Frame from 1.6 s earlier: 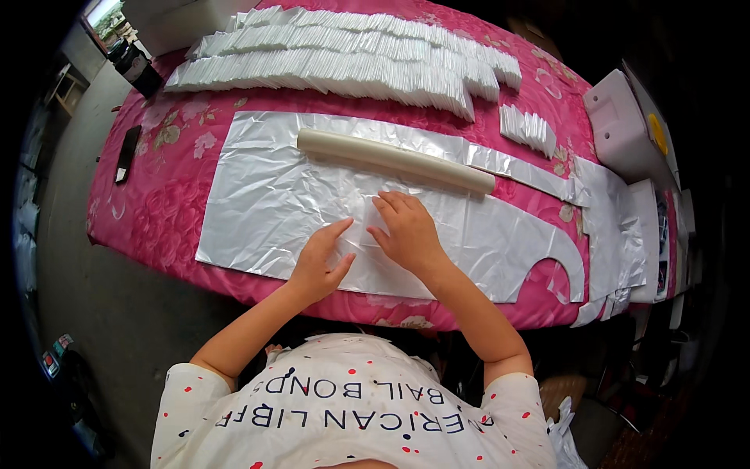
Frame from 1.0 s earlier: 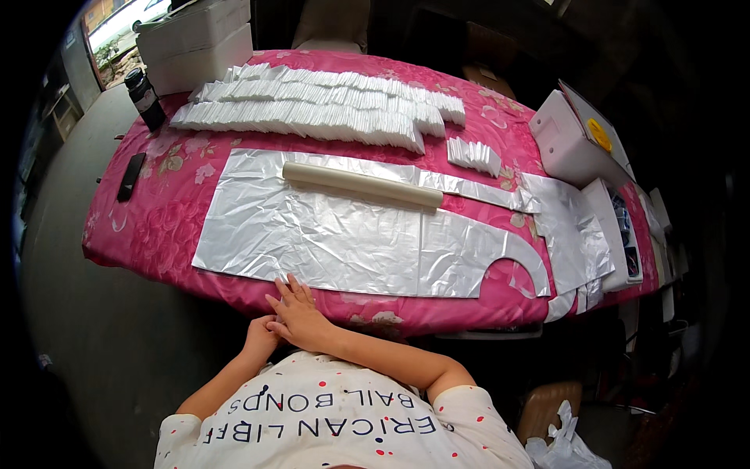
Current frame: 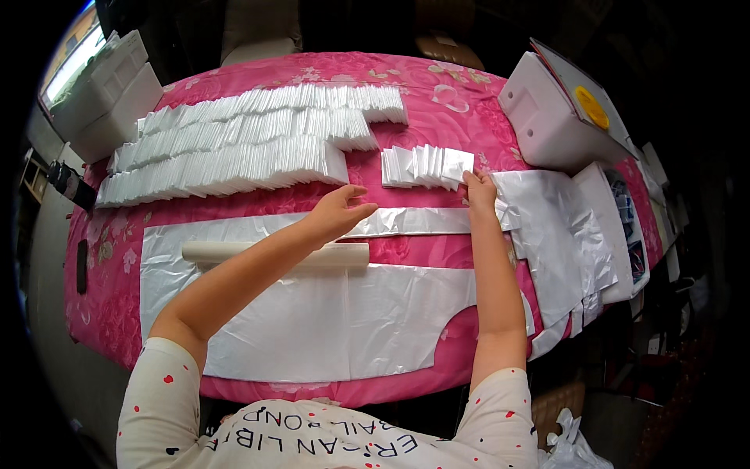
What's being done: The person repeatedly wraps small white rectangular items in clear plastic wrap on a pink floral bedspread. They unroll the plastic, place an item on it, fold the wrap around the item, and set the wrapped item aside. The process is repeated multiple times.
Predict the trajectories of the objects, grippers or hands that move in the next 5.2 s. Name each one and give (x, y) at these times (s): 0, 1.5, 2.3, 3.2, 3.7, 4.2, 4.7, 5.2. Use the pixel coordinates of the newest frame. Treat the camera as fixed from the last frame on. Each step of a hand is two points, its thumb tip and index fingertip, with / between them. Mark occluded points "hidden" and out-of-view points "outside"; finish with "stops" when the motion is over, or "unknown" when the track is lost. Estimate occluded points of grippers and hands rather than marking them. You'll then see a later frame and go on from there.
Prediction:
small stack of folded white plastic packets: (420, 168) (296, 320) (298, 324) (310, 325) (309, 336) (324, 337) (325, 321) (351, 317)
left hand: (374, 207)/(364, 191) (321, 343)/(275, 279) (324, 338)/(280, 289) (315, 369)/(292, 290) (320, 367)/(306, 300) (337, 383)/(323, 323) (341, 392)/(338, 338) (335, 376)/(335, 328)
right hand: (463, 170)/(466, 167) (301, 351)/(325, 277) (311, 344)/(298, 290) (340, 319)/(341, 277) (337, 345)/(344, 319) (317, 344)/(349, 317) (337, 328)/(356, 311) (372, 321)/(380, 313)

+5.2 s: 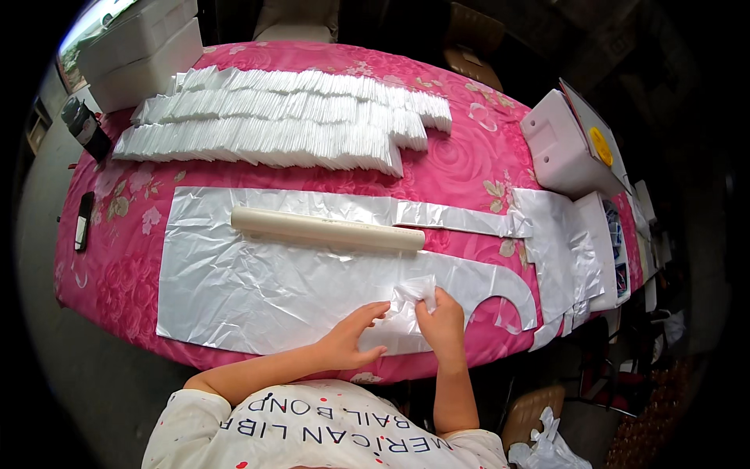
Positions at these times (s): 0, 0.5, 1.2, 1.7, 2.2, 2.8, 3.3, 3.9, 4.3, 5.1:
cream plastic tube: (327, 230) (327, 230) (327, 230) (327, 230) (327, 230) (327, 230) (327, 230) (325, 231) (332, 299) (358, 313)
small stack of folded white plastic packets: (415, 293) (445, 149) (432, 140) (431, 138) (435, 138) stops
thin translucent plastic apron: (311, 279) (311, 279) (311, 279) (311, 279) (311, 279) (311, 279) (311, 279) (311, 279) (311, 279) (325, 263)
left hand: (383, 352)/(389, 305) (363, 339)/(375, 299) (363, 340)/(377, 305) (363, 339)/(376, 308) (363, 338)/(376, 310) (362, 338)/(376, 311) (362, 339)/(375, 313) (337, 337)/(345, 310) (329, 325)/(310, 280) (375, 336)/(374, 295)
right hand: (420, 301)/(424, 296) (452, 143)/(458, 142) (426, 168)/(448, 133) (420, 158)/(444, 133) (439, 161)/(441, 146) (427, 158)/(436, 140) (439, 157)/(444, 144) (380, 258)/(379, 228) (360, 345)/(361, 313) (521, 300)/(525, 294)

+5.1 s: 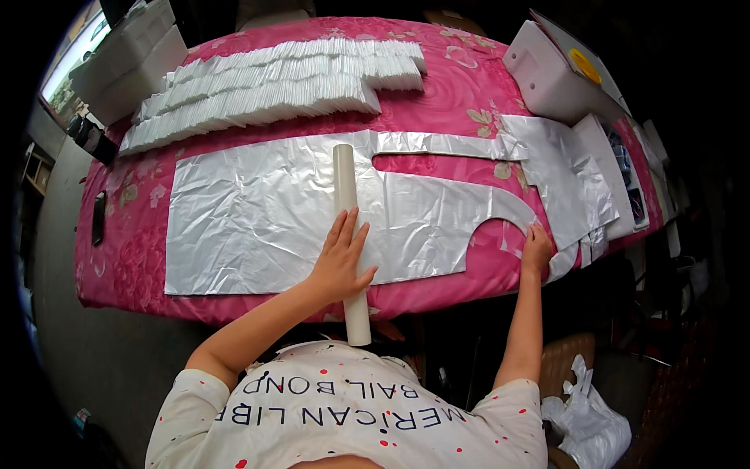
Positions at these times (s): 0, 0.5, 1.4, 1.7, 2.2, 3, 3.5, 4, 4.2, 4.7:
cream plastic tube: (350, 244) (348, 242) (374, 243) (369, 241) (364, 235) (364, 235) (364, 235) (347, 240) (287, 236) (220, 251)
thin translucent plastic apron: (326, 215) (315, 213) (307, 214) (306, 210) (310, 209) (300, 204) (295, 209) (313, 210) (284, 212) (218, 225)
left hand: (372, 269)/(364, 224) (345, 241)/(351, 241) (232, 216)/(232, 202) (355, 247)/(353, 211) (353, 251)/(350, 214) (355, 246)/(352, 212) (332, 197)/(338, 181) (298, 154)/(311, 155) (220, 187)/(237, 183) (184, 309)/(188, 295)
right hand: (530, 229)/(534, 224) (335, 297)/(339, 282) (372, 319)/(382, 319) (367, 320)/(386, 324) (388, 142)/(375, 154) (218, 200)/(219, 192) (340, 225)/(336, 195) (341, 274)/(330, 239) (249, 334)/(234, 311) (211, 257)/(194, 238)

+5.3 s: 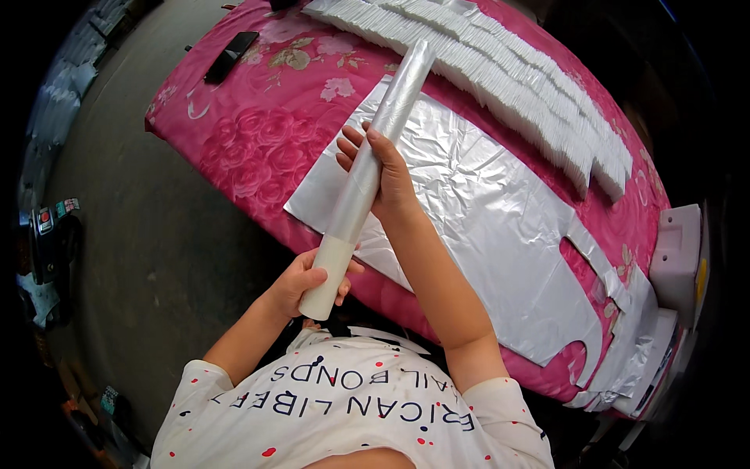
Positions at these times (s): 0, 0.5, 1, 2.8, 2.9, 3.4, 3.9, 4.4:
cream plastic tube: (364, 182) (453, 225) (413, 277) (483, 250) (483, 250) (483, 255) (522, 276) (506, 214)
thin translucent plastic apron: (381, 141) (478, 200) (456, 260) (504, 239) (503, 239) (475, 269) (472, 259) (473, 260)
left hand: (324, 273)/(355, 253) (411, 303)/(426, 291) (384, 295)/(378, 307) (430, 327)/(462, 299) (428, 330)/(460, 298) (426, 347)/(456, 307) (412, 332)/(452, 308) (423, 330)/(453, 319)
right hand: (371, 129)/(364, 125) (467, 197)/(463, 179) (531, 214)/(529, 208) (531, 210)/(530, 219) (531, 210)/(530, 218) (495, 282)/(505, 256) (531, 312)/(543, 289) (523, 237)/(525, 214)

